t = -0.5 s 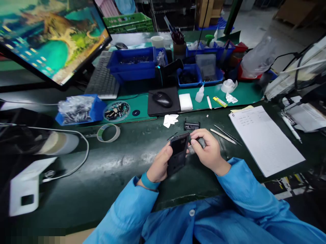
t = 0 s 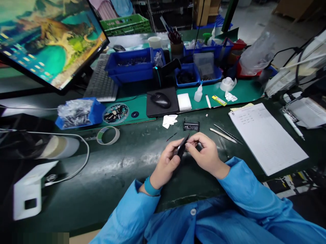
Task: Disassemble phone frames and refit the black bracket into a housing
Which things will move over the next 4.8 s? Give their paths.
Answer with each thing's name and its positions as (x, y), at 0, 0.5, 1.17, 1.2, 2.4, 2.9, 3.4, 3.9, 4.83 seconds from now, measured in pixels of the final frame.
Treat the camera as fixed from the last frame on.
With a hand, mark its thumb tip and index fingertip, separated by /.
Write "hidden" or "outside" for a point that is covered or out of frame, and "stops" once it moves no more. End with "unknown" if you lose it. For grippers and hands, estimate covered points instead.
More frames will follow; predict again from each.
dark grey phone frame: (181, 150) (183, 151) (182, 151) (181, 151) (181, 162) (181, 164) (178, 193) outside outside
left hand: (178, 156)/(184, 141) (183, 158)/(186, 141) (177, 151)/(183, 139) (176, 151)/(183, 139) (174, 143)/(182, 133) (169, 142)/(182, 137) (164, 165)/(178, 156) (161, 219)/(172, 192) outside/(187, 206)
right hand: (187, 143)/(188, 145) (190, 143)/(192, 149) (190, 142)/(189, 143) (190, 142)/(189, 142) (184, 144)/(182, 145) (182, 149)/(182, 152) (179, 174)/(168, 163) (181, 232)/(169, 221) outside

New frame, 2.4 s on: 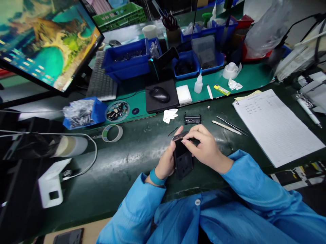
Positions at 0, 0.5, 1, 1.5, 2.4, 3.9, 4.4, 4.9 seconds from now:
dark grey phone frame: (182, 156) (182, 158) (179, 186) (183, 241) outside (181, 215) (183, 219) outside
left hand: (173, 138)/(182, 127) (168, 137)/(183, 132) (164, 160)/(179, 150) (164, 210)/(176, 185) outside/(189, 198) (167, 205)/(185, 187) (171, 220)/(188, 193) outside/(188, 203)
right hand: (185, 139)/(182, 139) (182, 143)/(183, 147) (180, 168)/(169, 157) (183, 222)/(171, 213) (186, 237)/(175, 239) unknown

